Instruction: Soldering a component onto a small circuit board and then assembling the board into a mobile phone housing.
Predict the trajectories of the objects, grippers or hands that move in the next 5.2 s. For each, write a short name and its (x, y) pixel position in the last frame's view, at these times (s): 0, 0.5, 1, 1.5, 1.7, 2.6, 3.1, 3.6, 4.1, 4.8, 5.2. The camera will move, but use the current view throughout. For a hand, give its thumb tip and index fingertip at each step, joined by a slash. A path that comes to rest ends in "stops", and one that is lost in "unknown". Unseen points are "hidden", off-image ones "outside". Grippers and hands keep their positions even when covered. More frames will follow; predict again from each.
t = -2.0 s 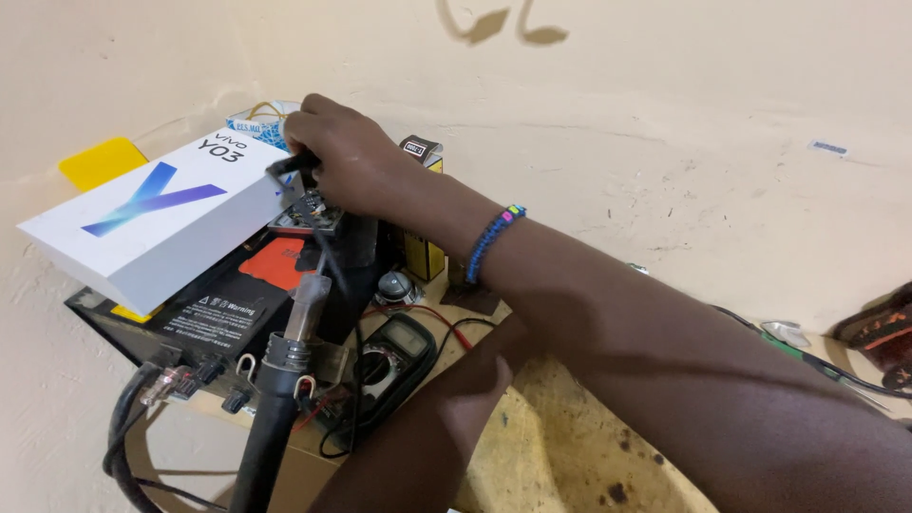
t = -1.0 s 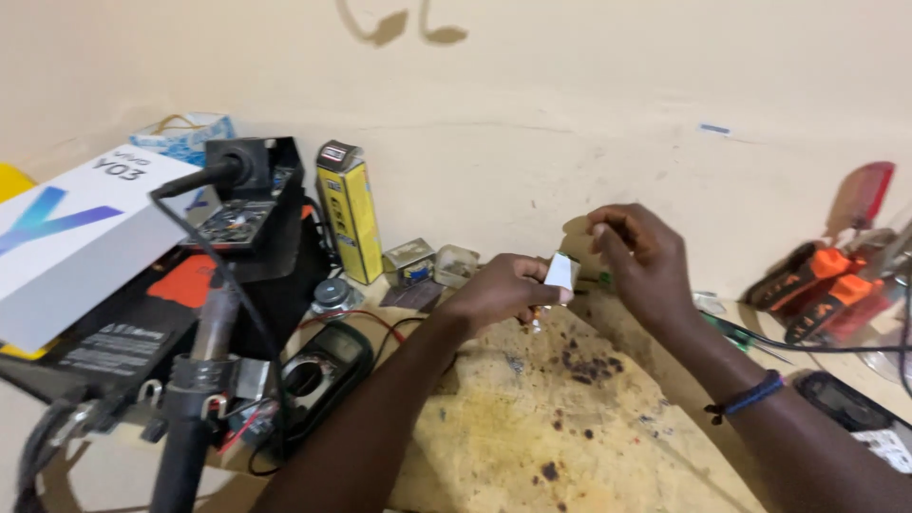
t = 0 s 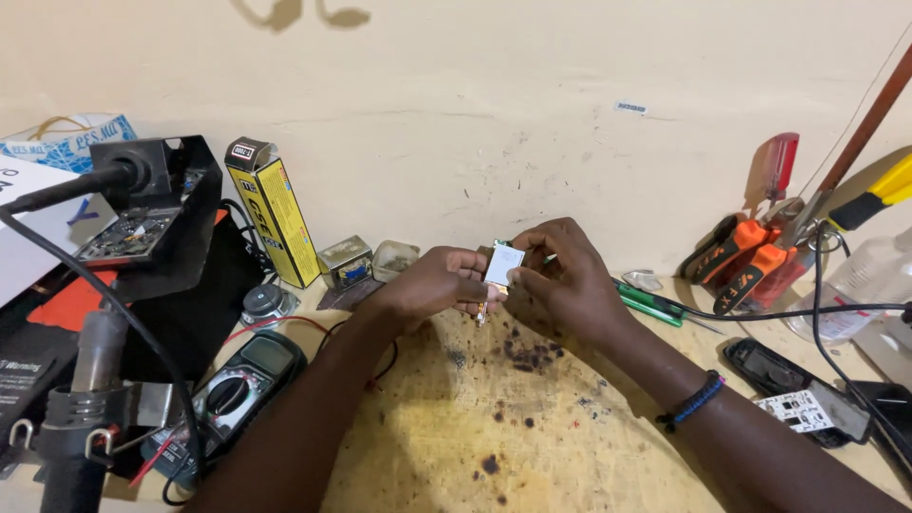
small green circuit board with screen: (502, 268) (497, 267) (494, 276) (498, 298) (495, 302) (502, 291) (513, 280) (530, 315) (528, 330) hidden hidden
left hand: (500, 291)/(506, 282) (499, 303)/(506, 276) (477, 311)/(501, 273) (455, 316)/(507, 294) (451, 310)/(500, 291) (473, 284)/(508, 271) (523, 289)/(521, 265) (542, 340)/(537, 304) (536, 346)/(545, 287) (497, 323)/(499, 278) (508, 319)/(509, 280)
right hand: (517, 270)/(515, 243) (507, 292)/(498, 267) (510, 304)/(493, 285) (516, 267)/(506, 239) (527, 276)/(503, 260) (522, 280)/(514, 258) (525, 286)/(517, 259) (544, 269)/(534, 254) (343, 216)/(340, 211) (136, 223)/(147, 232) (185, 202)/(184, 205)

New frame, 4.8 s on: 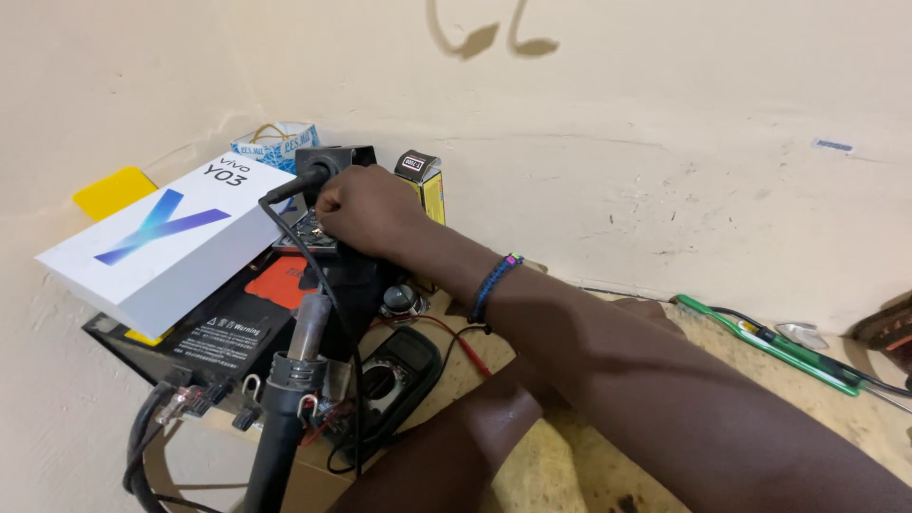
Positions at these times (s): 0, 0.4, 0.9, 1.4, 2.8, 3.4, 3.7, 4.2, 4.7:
small green circuit board with screen: hidden hidden (629, 331) (634, 302) (646, 309) (656, 286) (662, 285) (665, 275) (661, 269)
tiny silver component: hidden (359, 208) (692, 244) (694, 266) hidden hidden hidden hidden hidden
left hand: (627, 352)/(629, 305) (648, 350)/(647, 309) (668, 317)/(662, 297) (648, 274)/(655, 301) (654, 277)/(652, 310) (591, 274)/(602, 277) (605, 292)/(629, 250) (607, 259)/(630, 237) (664, 306)/(649, 247)
right hand: (316, 216)/(321, 225) (367, 203)/(364, 205) (699, 249)/(692, 240) (701, 270)/(697, 260) (676, 282)/(673, 267) (695, 268)/(686, 256) stops

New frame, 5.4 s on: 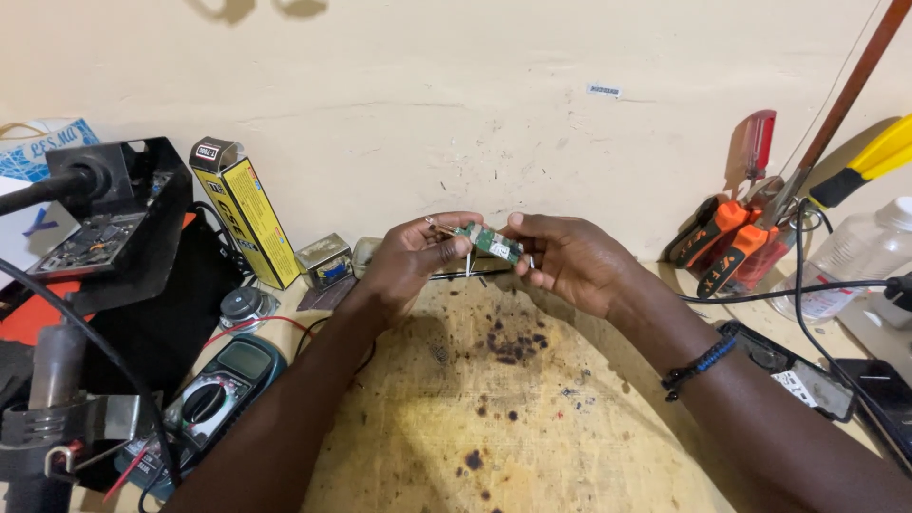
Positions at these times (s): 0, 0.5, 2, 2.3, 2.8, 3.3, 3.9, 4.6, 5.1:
small green circuit board with screen: (489, 242) (498, 250) (493, 270) (492, 279) stops
tiny silver component: hidden hidden hidden hidden hidden (518, 253) (512, 253) (509, 258) (498, 263)
left hand: (471, 244)/(476, 215) (441, 196)/(450, 235) (482, 268)/(482, 265) (480, 260)/(484, 260) (473, 263)/(473, 255) stops
right hand: (509, 222)/(501, 231) (512, 233)/(504, 230) (519, 301)/(511, 291) (524, 312)/(513, 302) (542, 266)/(518, 257) (521, 251)/(516, 244) (510, 259)/(497, 247) (513, 260)/(503, 249) (502, 272)/(492, 254)

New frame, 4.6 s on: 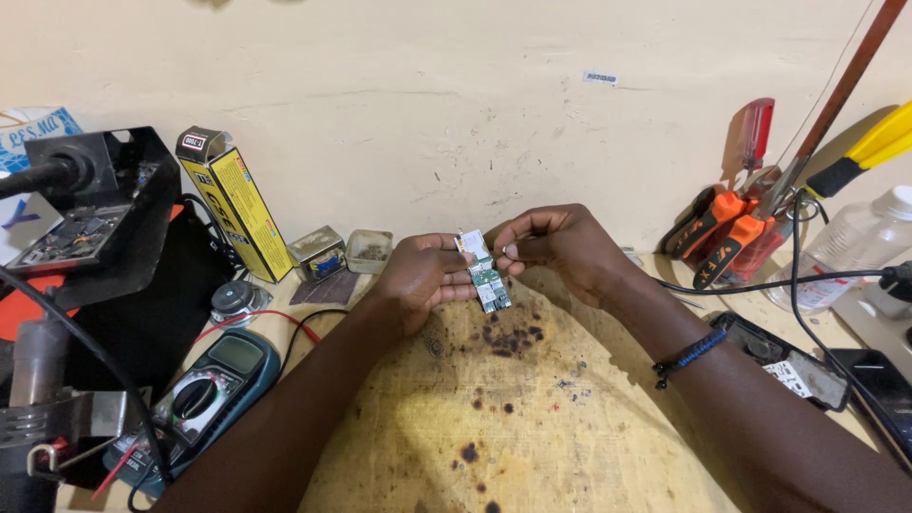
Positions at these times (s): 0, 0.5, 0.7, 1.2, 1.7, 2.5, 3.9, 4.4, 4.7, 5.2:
tiny silver component: (504, 251) (493, 256) (491, 257) (491, 248) (481, 259) (473, 266) stops
right hand: (508, 253)/(498, 242) (498, 266)/(487, 247) (497, 259)/(488, 247) (497, 253)/(491, 244) (493, 266)/(486, 253) (480, 272)/(483, 269) (485, 280)/(479, 271) (481, 290)/(475, 269) (479, 285)/(474, 264) (485, 277)/(475, 263)

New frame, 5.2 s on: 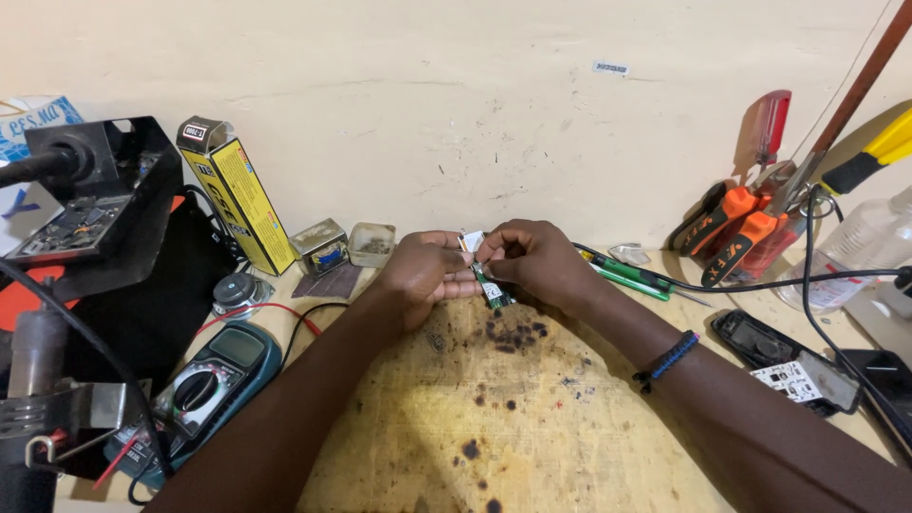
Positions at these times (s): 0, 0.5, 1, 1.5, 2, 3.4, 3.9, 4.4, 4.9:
small green circuit board with screen: (483, 275) (482, 276) (481, 275) (482, 276) (481, 275) (481, 274) (479, 248) (483, 238) (483, 238)
tiny silver component: (477, 266) (477, 267) (476, 267) (476, 267) (476, 267) (476, 266) (483, 247) stops
left hand: (470, 257)/(468, 246) (470, 256)/(470, 246) (470, 256)/(470, 245) (469, 257)/(469, 245) (469, 257)/(469, 245) (468, 256)/(470, 245) (461, 241)/(464, 220) (466, 234)/(473, 202) (467, 233)/(475, 204)
right hand: (489, 274)/(479, 259) (488, 265)/(479, 261) (486, 265)/(477, 259) (486, 267)/(478, 259) (486, 264)/(477, 260) (488, 265)/(479, 259) (495, 252)/(489, 233) (486, 244)/(489, 227) (486, 240)/(483, 228)

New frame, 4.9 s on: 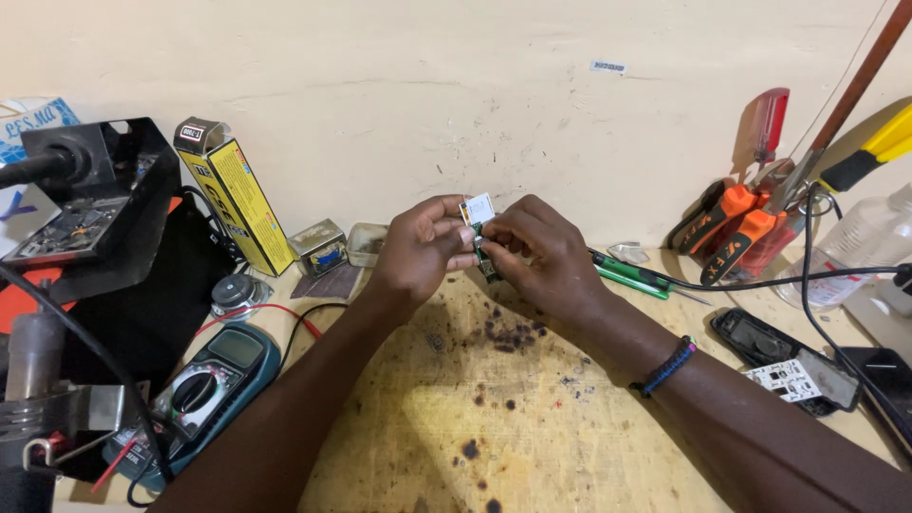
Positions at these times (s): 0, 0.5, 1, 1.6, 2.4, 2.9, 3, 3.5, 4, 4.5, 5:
left hand: (465, 232)/(474, 202) (465, 234)/(474, 203) (468, 233)/(474, 203) (465, 231)/(470, 205) (462, 232)/(466, 219) (465, 230)/(469, 219) (465, 228)/(467, 220) (464, 228)/(468, 224) (463, 230)/(465, 225) (468, 209)/(472, 233) (452, 210)/(452, 219)
right hand: (484, 239)/(482, 227) (480, 243)/(478, 231) (484, 241)/(481, 229) (512, 216)/(506, 211) (506, 242)/(498, 226) (502, 250)/(493, 228) (501, 251)/(495, 229) (501, 247)/(495, 228) (502, 246)/(492, 238) (519, 229)/(506, 219) (518, 225)/(505, 217)

